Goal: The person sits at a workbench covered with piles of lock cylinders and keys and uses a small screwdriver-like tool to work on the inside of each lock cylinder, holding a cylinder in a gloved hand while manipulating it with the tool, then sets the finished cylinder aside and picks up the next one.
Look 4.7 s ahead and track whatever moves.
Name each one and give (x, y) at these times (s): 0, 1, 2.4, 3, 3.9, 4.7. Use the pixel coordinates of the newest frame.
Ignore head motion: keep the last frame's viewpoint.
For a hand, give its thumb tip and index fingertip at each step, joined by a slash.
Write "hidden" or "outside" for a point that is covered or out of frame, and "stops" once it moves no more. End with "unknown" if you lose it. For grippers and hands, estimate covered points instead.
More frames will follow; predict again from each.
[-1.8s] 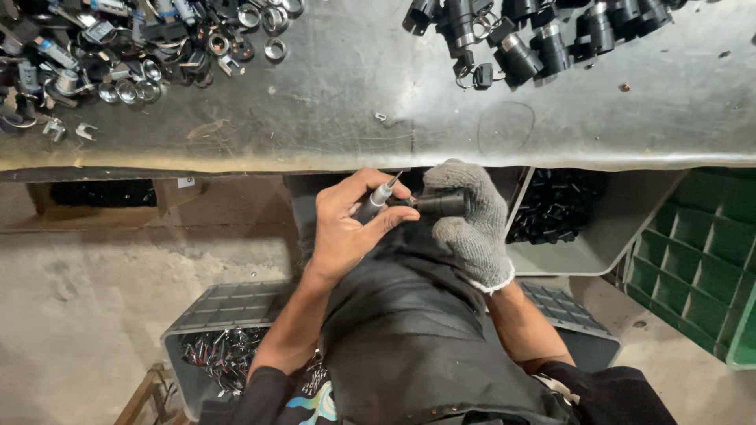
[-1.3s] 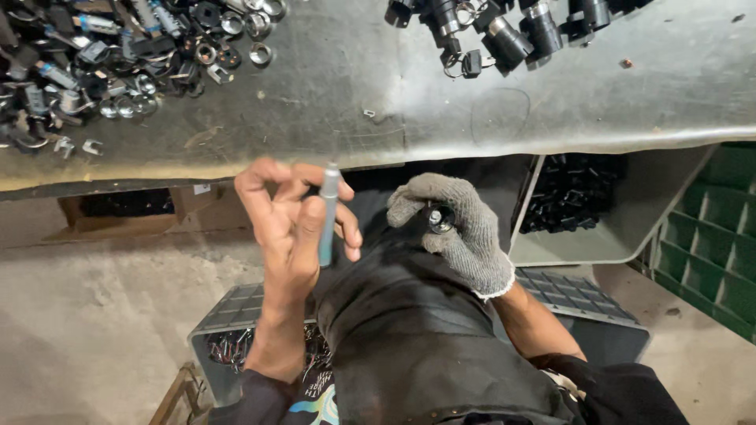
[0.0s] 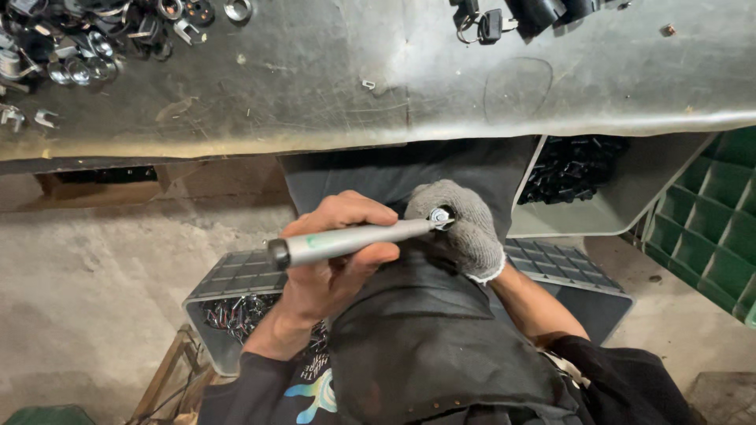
gray pen-shaped screwdriver: (354, 240) (372, 225) (411, 234) (231, 236) (388, 226) (411, 273)
black lock cylinder with key: (441, 218) (440, 228) hidden (441, 271) (447, 205) (437, 234)
left hand: (396, 246)/(383, 213) (421, 220)/(398, 215) (434, 243)/(413, 237) (295, 258)/(300, 218) (424, 237)/(410, 212) (436, 249)/(423, 237)
right hand: (426, 232)/(417, 215) (430, 227)/(414, 212) (421, 250)/(400, 236) (431, 248)/(406, 236) (487, 194)/(452, 181) (455, 223)/(437, 213)

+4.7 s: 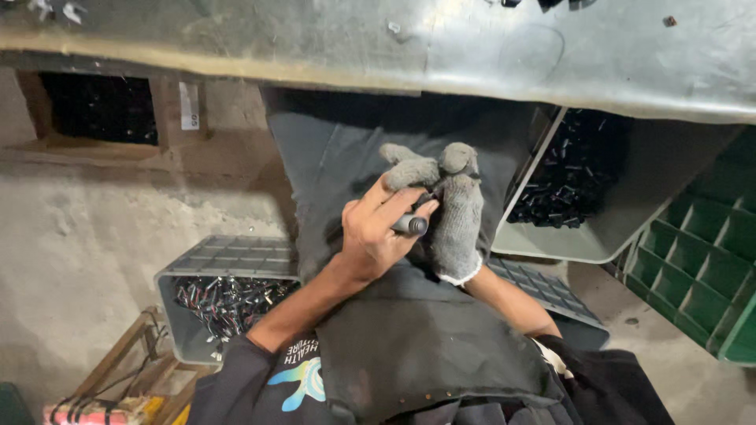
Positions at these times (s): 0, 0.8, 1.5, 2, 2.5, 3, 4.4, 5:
gray pen-shaped screwdriver: (403, 223) (387, 205) (289, 171) (307, 158) (354, 149) (322, 152) (404, 159) (349, 159)
black lock cylinder with key: (432, 189) (443, 173) (440, 145) (414, 208) (424, 221) (425, 214) hidden hidden
left hand: (430, 203)/(419, 188) (420, 200)/(409, 175) (251, 142)/(291, 138) (251, 168)/(341, 182) (326, 138)/(374, 170) (339, 147)/(358, 148) (400, 156)/(417, 180) (352, 166)/(385, 167)
right hand: (451, 180)/(435, 171) (419, 181)/(419, 162) (435, 157)/(428, 134) (409, 222)/(396, 188) (412, 234)/(412, 199) (406, 227)/(408, 197) (390, 253)/(389, 224) (437, 204)/(410, 208)

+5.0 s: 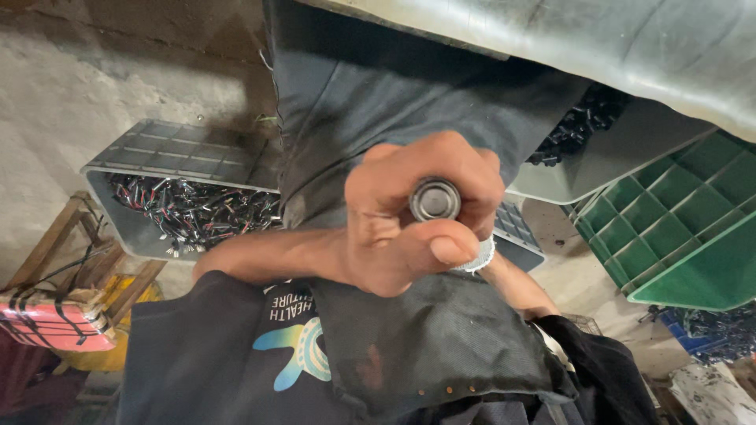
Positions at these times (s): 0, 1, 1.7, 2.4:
gray pen-shaped screwdriver: (436, 203) (427, 232) (428, 188) (406, 208)
left hand: (462, 248)/(478, 212) (445, 252)/(466, 232) (451, 212)/(457, 220) (429, 226)/(440, 221)
right hand: (508, 236)/(470, 231) (482, 276)/(442, 263) (471, 161)/(460, 193) (492, 193)/(454, 235)

